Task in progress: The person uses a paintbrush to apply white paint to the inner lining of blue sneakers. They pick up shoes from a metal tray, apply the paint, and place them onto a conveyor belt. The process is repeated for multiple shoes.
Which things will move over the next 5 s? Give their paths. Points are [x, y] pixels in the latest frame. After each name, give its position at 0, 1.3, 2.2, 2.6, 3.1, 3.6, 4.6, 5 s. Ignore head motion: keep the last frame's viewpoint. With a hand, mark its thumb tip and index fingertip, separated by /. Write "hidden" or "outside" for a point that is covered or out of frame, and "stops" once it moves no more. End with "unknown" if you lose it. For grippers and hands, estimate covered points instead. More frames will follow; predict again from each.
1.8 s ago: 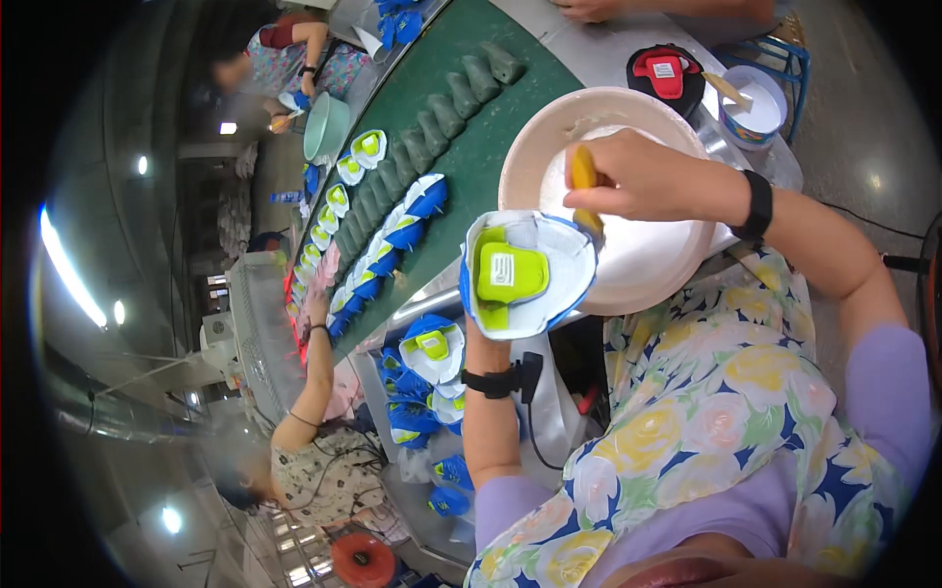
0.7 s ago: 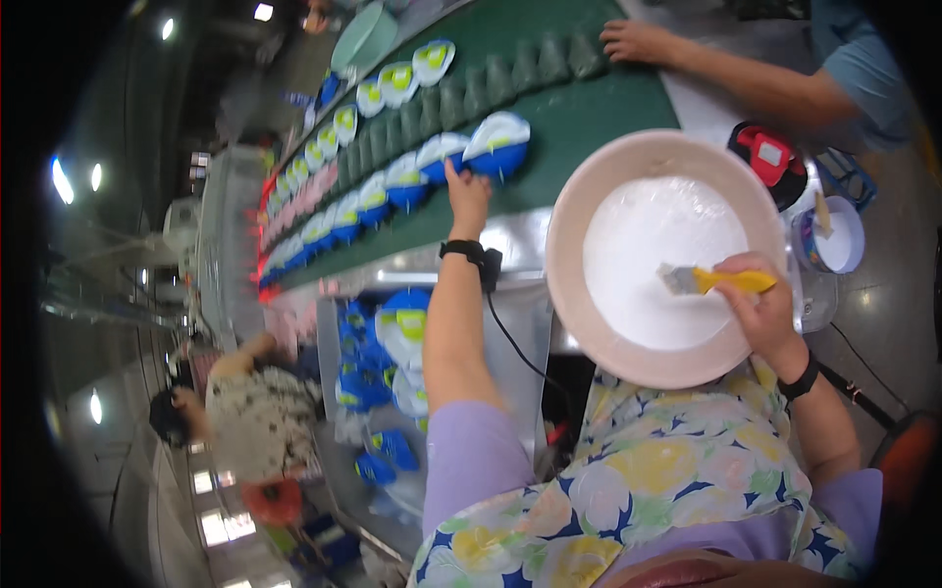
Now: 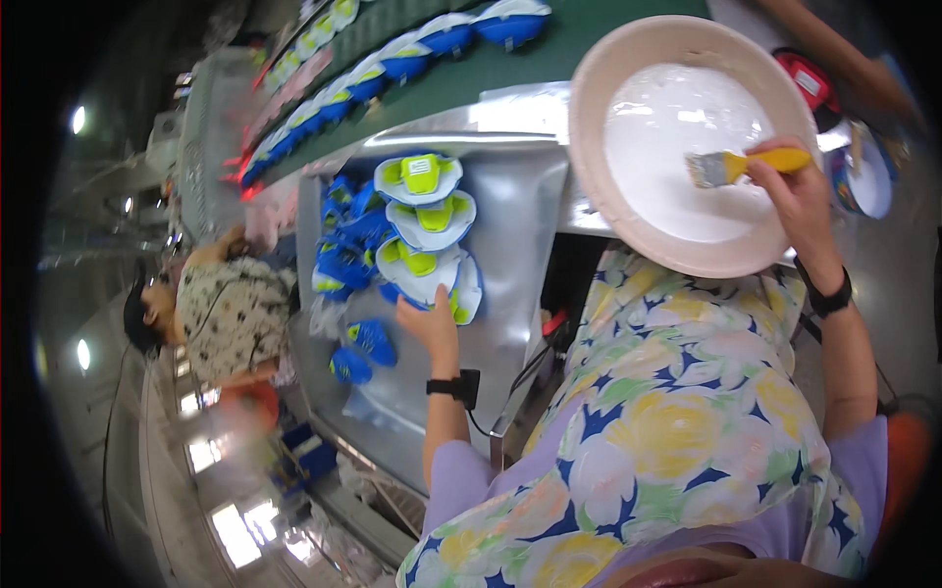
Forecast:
yellow-handled paintbrush: [743, 165] [760, 119] [767, 125] [781, 146] [750, 116] [752, 110] [734, 156] [698, 187]
blue sneaker upper with lime tongue: [418, 270] [496, 156] [619, 75] [598, 159] [617, 167] [569, 93] [540, 4] [540, 4]
blue sneaker upper with lime tongue: [462, 288] [462, 288] [462, 288] [462, 288] [462, 288] [462, 288] [574, 260] [465, 187]
left hand: [444, 288]/[409, 290] [441, 154]/[455, 131] [591, 88]/[563, 39] [560, 105]/[611, 113] [558, 124]/[599, 107] [523, 61]/[532, 42] [586, 215]/[576, 185] [442, 192]/[445, 166]
right hand: [754, 166]/[756, 153] [753, 131]/[757, 109] [776, 104]/[765, 113] [764, 176]/[779, 146] [739, 123]/[751, 111] [746, 130]/[753, 111] [736, 157]/[744, 149] [701, 202]/[702, 184]

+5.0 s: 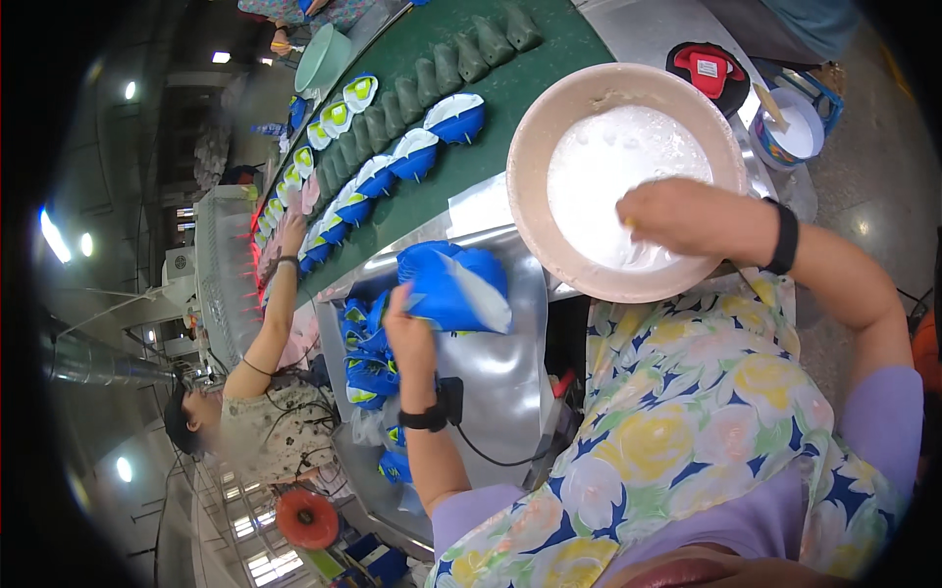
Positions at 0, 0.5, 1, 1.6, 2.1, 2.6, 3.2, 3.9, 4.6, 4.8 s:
yellow-handled paintbrush: [630, 223] [633, 88] [631, 152] [593, 191] [658, 135] [665, 146] [684, 172] [612, 192] [629, 115] [655, 103]
blue sneaker upper with lime tongue: [453, 288] [542, 199] [530, 162] [573, 234] [555, 218] [483, 145] [472, 117] stops
blue sneaker upper with lime tongue: [480, 281] [480, 281] [480, 281] [480, 281] [480, 281] [480, 281] [480, 281] [450, 288] [564, 214] [546, 174]
left hand: [428, 300]/[425, 277] [480, 198]/[479, 163] [496, 187]/[459, 156] [525, 205]/[571, 203] [500, 195]/[525, 172] [456, 160]/[463, 147] [436, 178]/[419, 159] [453, 305]/[445, 282] [511, 228]/[507, 201] [486, 207]/[479, 184]
right hand: [637, 235]/[633, 219] [620, 108]/[638, 85] [625, 133]/[634, 149] [602, 223]/[598, 189] [642, 138]/[651, 121] [667, 165]/[668, 150] [701, 162]/[695, 161] [612, 207]/[614, 194] [623, 139]/[638, 112] [638, 109]/[662, 99]

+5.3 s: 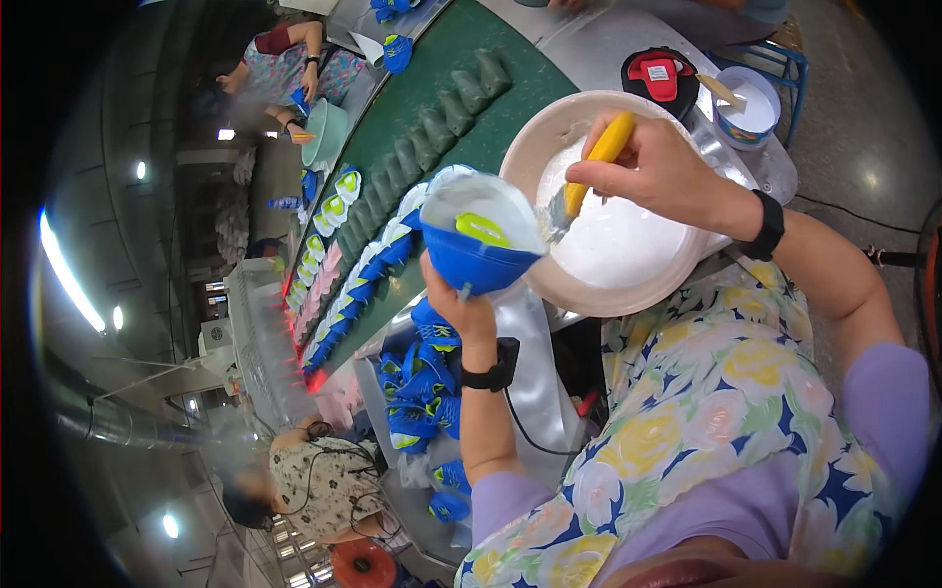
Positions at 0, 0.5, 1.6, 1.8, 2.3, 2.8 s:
yellow-handled paintbrush: [587, 173] [547, 224] [634, 194] [640, 203] [642, 197] [599, 218]
blue sneaker upper with lime tongue: [480, 232] [548, 268] [455, 169] [474, 161] [457, 174] [457, 174]
blue sneaker upper with lime tongue: [434, 322] [434, 322] [434, 322] [434, 322] [447, 324] [516, 321]
left hand: [462, 256]/[445, 235] [509, 253]/[562, 241] [456, 193]/[456, 185] [480, 182]/[469, 171] [434, 329]/[421, 300] [494, 353]/[488, 322]
right hand: [578, 181]/[591, 168] [555, 256]/[556, 226] [641, 205]/[642, 187] [648, 217]/[647, 197] [650, 193]/[648, 180] [594, 232]/[597, 211]

